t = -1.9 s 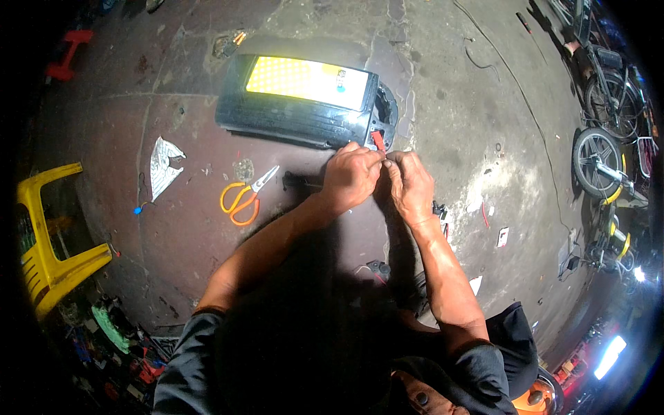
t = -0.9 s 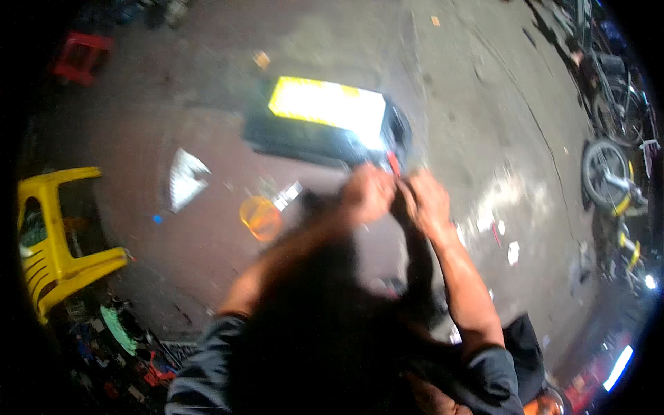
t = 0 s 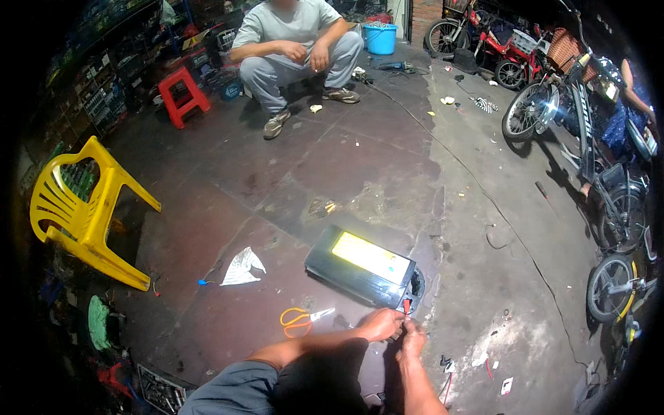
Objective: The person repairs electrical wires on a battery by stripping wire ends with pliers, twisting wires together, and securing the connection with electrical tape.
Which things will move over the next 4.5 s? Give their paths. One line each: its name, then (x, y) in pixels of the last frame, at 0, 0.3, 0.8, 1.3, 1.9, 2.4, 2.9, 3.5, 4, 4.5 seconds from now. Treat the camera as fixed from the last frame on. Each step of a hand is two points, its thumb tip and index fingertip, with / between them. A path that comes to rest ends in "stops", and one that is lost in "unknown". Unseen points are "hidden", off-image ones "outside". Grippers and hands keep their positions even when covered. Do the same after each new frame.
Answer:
roll of black electrical tape: hidden hidden hidden hidden hidden hidden (355, 348) (358, 350) (387, 324) (383, 323)
left hand: (399, 322)/(402, 317) (398, 322)/(402, 317) (396, 331)/(401, 324) (392, 315)/(392, 307) (403, 313)/(399, 312) (401, 313)/(396, 313) (369, 322)/(368, 313) (347, 360)/(355, 349) (379, 334)/(384, 326) (383, 334)/(380, 328)
right hand: (407, 317)/(406, 317) (406, 316)/(404, 316) (407, 321)/(405, 321) (414, 313)/(407, 313) (416, 313)/(408, 313) (410, 317)/(413, 318) (413, 313)/(411, 317) (415, 313)/(413, 316) (416, 320)/(421, 315) (399, 325)/(401, 320)

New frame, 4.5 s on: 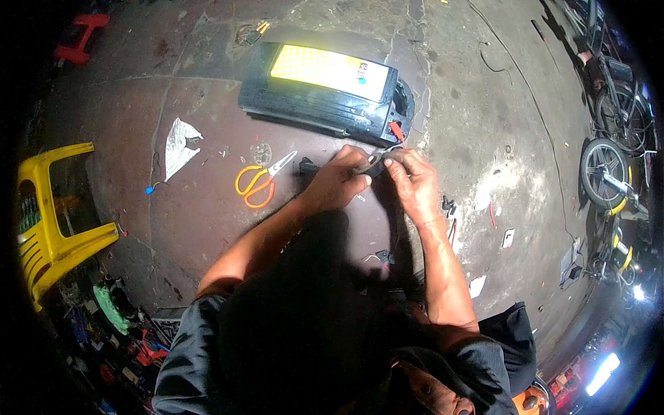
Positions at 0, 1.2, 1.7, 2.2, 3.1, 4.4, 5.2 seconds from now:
roll of black electrical tape: (367, 165) (295, 112) (315, 106) (320, 113) (345, 112) (410, 117) (479, 188)
strip of black electrical tape: hidden hidden hidden (324, 135) (335, 143) (356, 131) (373, 151)
left hand: (369, 179)/(364, 171) (272, 135)/(291, 66) (299, 123)/(308, 69) (285, 129)/(278, 106) (327, 128)/(316, 86) (372, 88)/(344, 72) (431, 142)/(395, 128)
right hand: (388, 164)/(390, 156) (382, 118)/(360, 93) (328, 144)/(320, 122) (338, 142)/(329, 138) (366, 150)/(340, 136) (372, 151)/(358, 146) (376, 153)/(352, 137)

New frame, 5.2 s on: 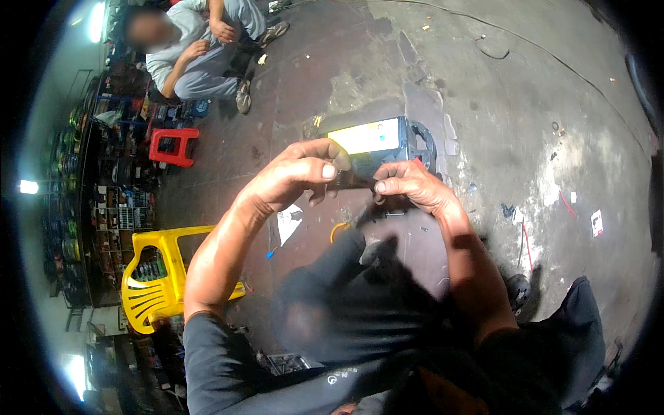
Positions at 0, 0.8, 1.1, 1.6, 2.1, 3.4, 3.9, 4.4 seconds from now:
roll of black electrical tape: (333, 178) (382, 171) (376, 171) (370, 183) (363, 197) (312, 231) stops
strip of black electrical tape: (360, 183) (410, 178) (403, 177) (383, 188) (375, 205) (396, 176) (400, 189) (400, 182)
left hand: (333, 167)/(347, 165) (384, 161)/(392, 163) (384, 168)/(384, 163) (378, 180)/(378, 171) (369, 204)/(369, 192) (406, 194)/(391, 169) (399, 203)/(393, 171) (391, 188)/(396, 174)
right hand: (380, 182)/(372, 178) (451, 163)/(449, 159) (408, 109)/(410, 98) (394, 194)/(388, 192) (379, 205)/(375, 208) (395, 169)/(390, 163) (396, 173)/(408, 156) (402, 172)/(399, 171)

